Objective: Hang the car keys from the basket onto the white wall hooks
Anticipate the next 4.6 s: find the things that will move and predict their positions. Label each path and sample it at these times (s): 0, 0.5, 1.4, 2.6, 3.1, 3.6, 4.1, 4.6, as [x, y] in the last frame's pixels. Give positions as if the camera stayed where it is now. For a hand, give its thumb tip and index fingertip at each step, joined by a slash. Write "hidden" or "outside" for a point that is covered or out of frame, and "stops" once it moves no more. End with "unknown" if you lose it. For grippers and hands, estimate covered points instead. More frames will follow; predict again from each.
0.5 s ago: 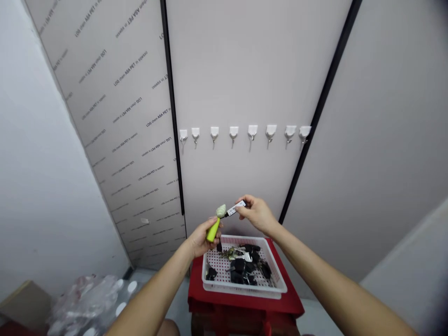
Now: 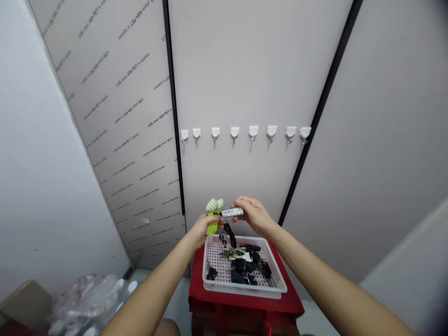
lime green key fob with bow and strap: [214, 219] [229, 227] [204, 221] [184, 183] [184, 188] [184, 186] stops
left hand: [221, 218]/[223, 219] [226, 243]/[235, 238] [204, 174]/[205, 173] [183, 135]/[180, 137] [186, 143]/[184, 143] [188, 164]/[185, 157] [193, 202]/[194, 195] [229, 256]/[233, 251]
right hand: [235, 202]/[234, 210] [228, 212]/[228, 215] [205, 195]/[206, 192] [183, 153]/[185, 151] [184, 162]/[186, 161] [189, 169]/[189, 165] [238, 247]/[235, 245] [243, 252]/[240, 252]

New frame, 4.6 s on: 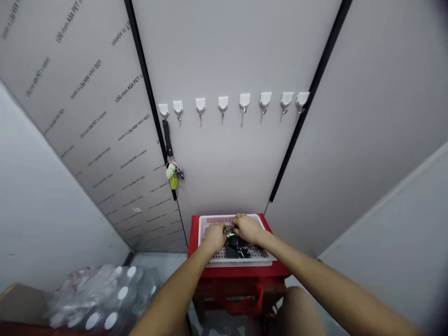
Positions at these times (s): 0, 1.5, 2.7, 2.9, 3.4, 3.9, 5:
key bunch with olive brass tag: [229, 231] [195, 179] [183, 143] stops
black key fob with leather strap: hidden hidden hidden hidden [231, 246] [228, 241] [205, 186]
left hand: [224, 236]/[227, 230] [192, 166]/[193, 165] [175, 138]/[175, 135] [187, 174]/[189, 171] [225, 235]/[228, 232] [225, 226]/[223, 229] [209, 169]/[211, 176]
right hand: [237, 230]/[234, 230] [195, 162]/[197, 165] [193, 144]/[188, 138] [223, 200]/[218, 197] [237, 231]/[233, 231] [233, 228]/[230, 230] [206, 156]/[205, 157]

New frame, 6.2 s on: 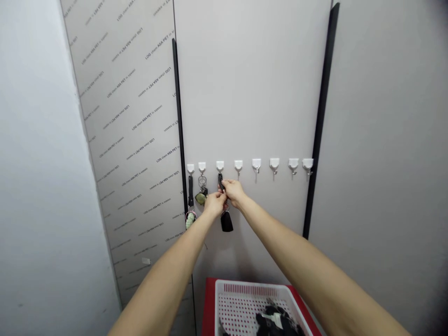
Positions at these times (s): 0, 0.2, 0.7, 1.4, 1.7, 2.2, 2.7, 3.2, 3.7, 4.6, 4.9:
bunch of black and silver keys: hidden hidden hidden [265, 310] [260, 292] [259, 281] [252, 273] [239, 261] [243, 201] [239, 185] [239, 185]
left hand: [227, 195]/[226, 201] [224, 199]/[224, 204] [219, 212]/[218, 206] [261, 328]/[263, 308] [272, 319]/[273, 312] [254, 284]/[254, 282] [252, 276]/[255, 272] [239, 252]/[240, 252] [241, 198]/[240, 197] [238, 223]/[238, 211] [241, 309]/[244, 298]
right hand: [222, 182]/[220, 183] [223, 189]/[221, 188] [273, 297]/[264, 289] [277, 308]/[275, 311] [261, 280]/[264, 280] [263, 274]/[263, 265] [253, 262]/[250, 251] [249, 258]/[245, 258] [246, 195]/[246, 199] [257, 208]/[253, 202] [278, 315]/[269, 312]

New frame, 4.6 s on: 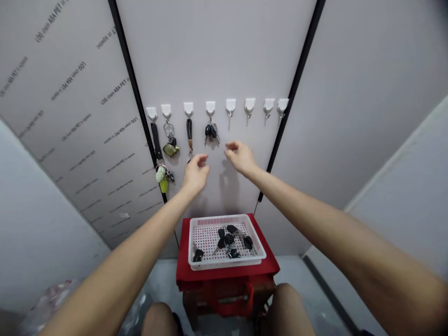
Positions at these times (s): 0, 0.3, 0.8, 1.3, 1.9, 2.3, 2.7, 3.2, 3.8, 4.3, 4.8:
bunch of black-headed keys: [224, 239] [224, 239] [225, 239] [224, 238] [220, 213] [233, 151] [227, 118] [230, 130] stops
black keys on metal clasp: [233, 253] [233, 253] [233, 253] [233, 253] [233, 253] [233, 253] [233, 253] [233, 253] [234, 249] [239, 246] [234, 252]
left hand: [207, 167]/[208, 157] [210, 232]/[213, 225] [220, 248]/[222, 239] [217, 241]/[220, 241] [211, 216]/[215, 211] [228, 151]/[227, 148] [227, 126]/[227, 118] [227, 185]/[226, 173] [233, 253]/[229, 247] [237, 246]/[235, 239] [234, 247]/[236, 248]
right hand: [226, 152]/[224, 147] [238, 230]/[231, 230] [229, 230]/[228, 232] [231, 236]/[222, 232] [224, 207]/[222, 212] [230, 141]/[231, 146] [237, 108]/[235, 109] [241, 152]/[237, 147] [241, 250]/[239, 252] [238, 240]/[233, 240] [230, 237]/[225, 238]

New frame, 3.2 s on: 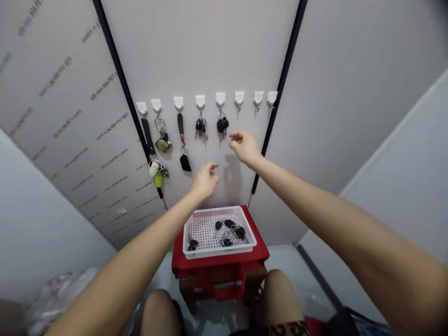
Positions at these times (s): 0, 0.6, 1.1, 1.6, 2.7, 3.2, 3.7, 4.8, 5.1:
black keys on metal clasp: [227, 242] [226, 238] [230, 235] [226, 241] [223, 218] [241, 130] [237, 135] stops
black car keys on ring: [240, 232] [240, 232] [240, 232] [240, 232] [240, 232] [240, 232] [240, 232] [236, 228] [230, 218]
left hand: [217, 178]/[217, 167] [225, 242]/[222, 237] [229, 236]/[227, 229] [226, 236]/[228, 237] [223, 201]/[227, 197] [239, 142]/[243, 145] [235, 150]/[231, 139] [222, 230]/[226, 225] [237, 228]/[237, 218]
right hand: [231, 146]/[228, 141] [233, 239]/[231, 241] [230, 230]/[225, 231] [222, 228]/[218, 229] [222, 209]/[221, 216] [241, 102]/[235, 119] [238, 118]/[234, 127] [235, 224]/[236, 226] [235, 211]/[232, 214]

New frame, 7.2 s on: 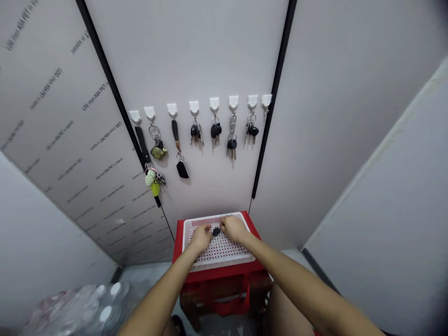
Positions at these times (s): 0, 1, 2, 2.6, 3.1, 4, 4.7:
lime green key fob with bow and strap: [152, 178] [152, 178] [152, 178] [152, 178] [149, 160] [145, 177] [135, 165]
key bunch with olive brass tag: [158, 149] [158, 149] [158, 149] [158, 149] [158, 149] [149, 141] [144, 132]
black key fob with leather strap: [180, 157] [180, 157] [180, 157] [180, 157] [177, 155] [175, 143] [170, 143]
pair of black-headed keys: [216, 231] [264, 142] [267, 119] [260, 119] stops
left hand: [209, 236]/[212, 228] [254, 153]/[254, 147] [241, 161]/[239, 151] [168, 149]/[131, 112] [151, 154]/[136, 148] [136, 133]/[140, 133] [131, 123]/[130, 123]
right hand: [223, 227]/[222, 229] [268, 133]/[266, 132] [262, 134]/[258, 131] [174, 151]/[193, 99] [172, 146]/[175, 144] [164, 125]/[169, 134] [160, 127]/[162, 133]

